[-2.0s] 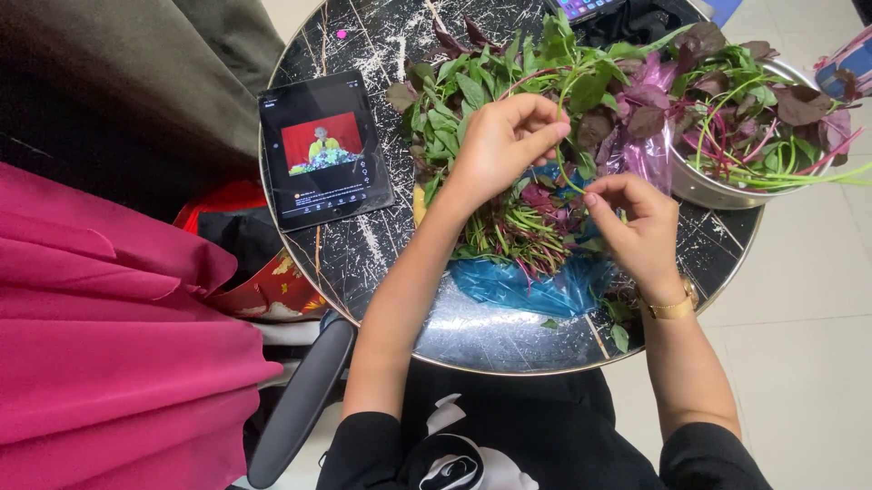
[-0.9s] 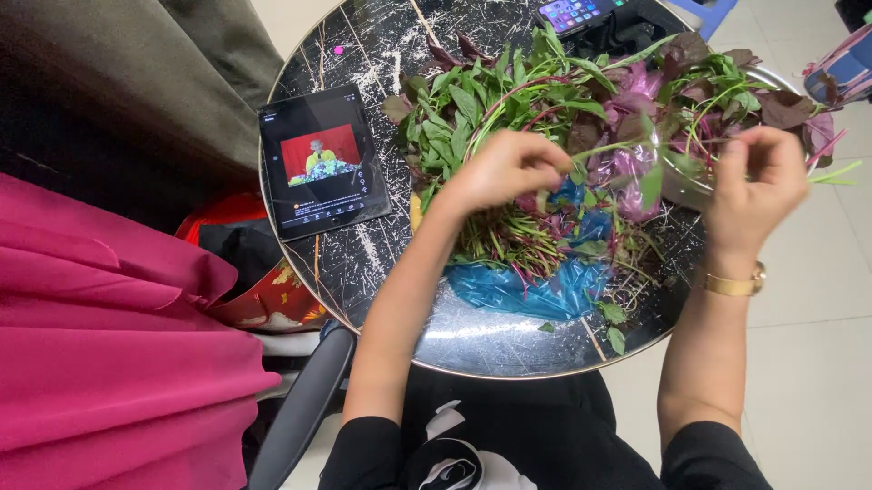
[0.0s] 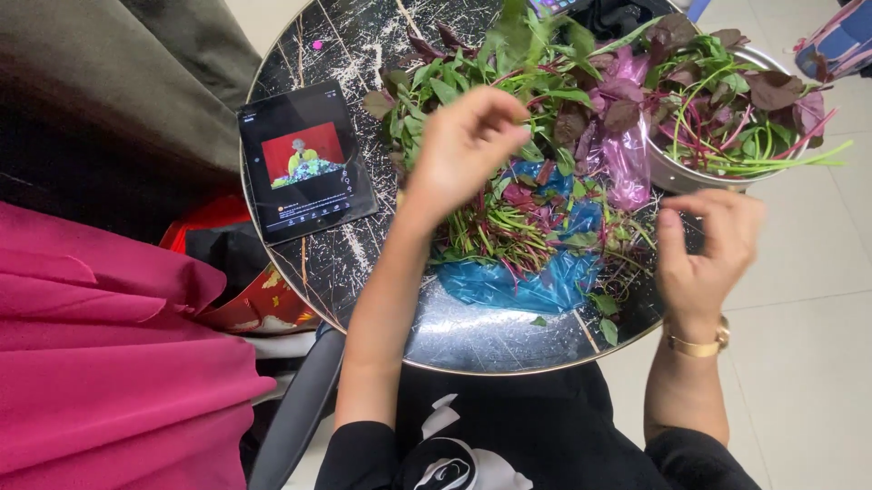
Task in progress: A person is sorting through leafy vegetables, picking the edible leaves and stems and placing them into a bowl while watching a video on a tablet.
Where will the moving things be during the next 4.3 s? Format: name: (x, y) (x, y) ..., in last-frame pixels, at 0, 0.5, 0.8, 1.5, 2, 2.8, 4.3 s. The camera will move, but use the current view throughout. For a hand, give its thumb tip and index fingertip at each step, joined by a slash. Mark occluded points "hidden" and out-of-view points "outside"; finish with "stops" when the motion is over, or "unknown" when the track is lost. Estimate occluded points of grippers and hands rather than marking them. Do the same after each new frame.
green leafy sprig: (523, 61) (810, 125) (697, 73) stops
red amaranth stem with purple leaves: (535, 100) (535, 100) (539, 85) (551, 41) (567, 31) (595, 18) (608, 23)
left hand: (516, 136)/(526, 126) (589, 188)/(593, 160) (508, 155)/(483, 172) (507, 124)/(509, 121) (543, 132)/(543, 124) (560, 135)/(557, 123) (574, 153)/(574, 146)
right hand: (663, 208)/(664, 207) (731, 127)/(706, 142) (703, 144)/(723, 139) (556, 205)/(545, 181) (564, 201)/(562, 191) (597, 203)/(596, 199) (603, 179)/(600, 173)

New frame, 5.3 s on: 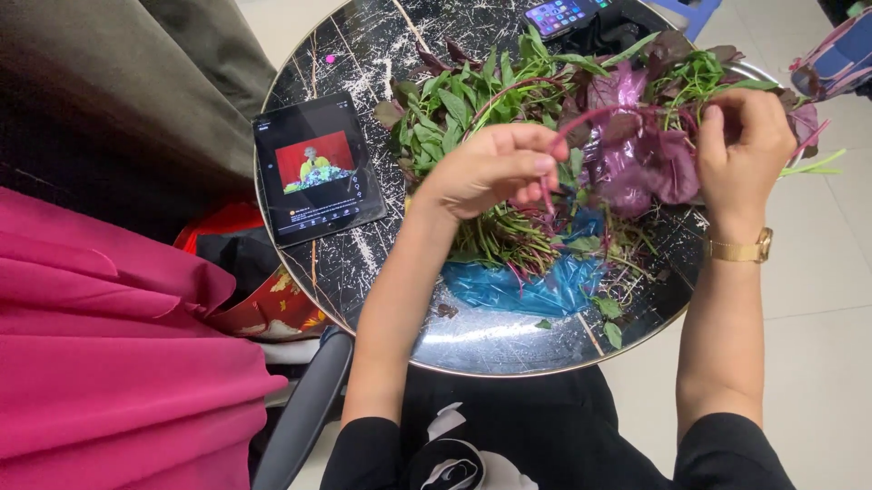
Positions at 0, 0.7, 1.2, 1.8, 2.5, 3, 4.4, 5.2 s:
red amaranth stem with purple leaves: (616, 114) (431, 77) (500, 105) (511, 128) (422, 43) (608, 97) (686, 57) (686, 57)
left hand: (554, 172)/(563, 165) (451, 117)/(448, 119) (578, 151)/(570, 152) (580, 208)/(577, 205) (369, 132)/(377, 118) (559, 169)/(579, 160) (467, 142)/(464, 146) (504, 106)/(501, 108)
right hand: (717, 107)/(710, 108) (593, 218)/(603, 196) (582, 197)/(580, 189) (634, 173)/(624, 183) (679, 210)/(673, 212) (658, 215)/(643, 192) (532, 212)/(533, 194) (562, 177)/(529, 181)

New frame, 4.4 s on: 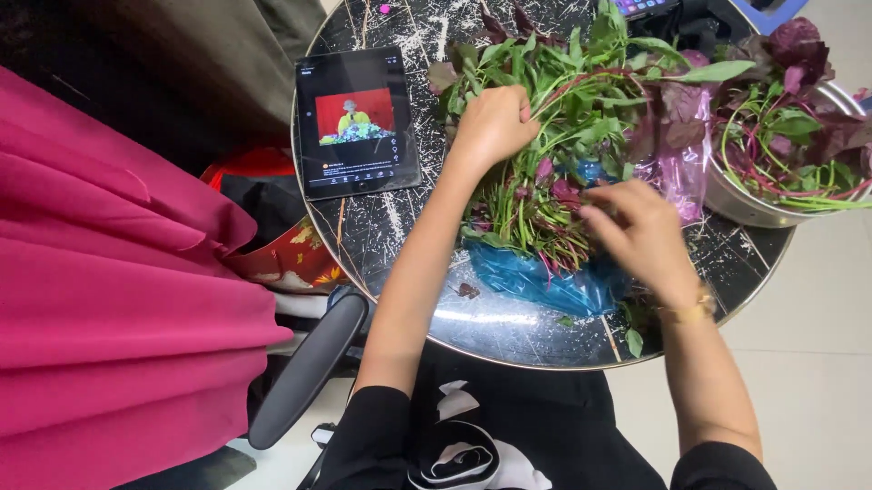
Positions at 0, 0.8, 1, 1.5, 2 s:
green sprig with long thin stem: (552, 98) (578, 99) (609, 102) (570, 109) (576, 127)
left hand: (525, 123)/(523, 127) (586, 91)/(581, 92) (608, 109)/(605, 109) (566, 73)/(566, 79) (582, 95)/(584, 100)
right hand: (586, 209)/(589, 191) (636, 179)/(594, 176) (608, 184)/(589, 173) (658, 175)/(649, 171) (705, 188)/(696, 190)

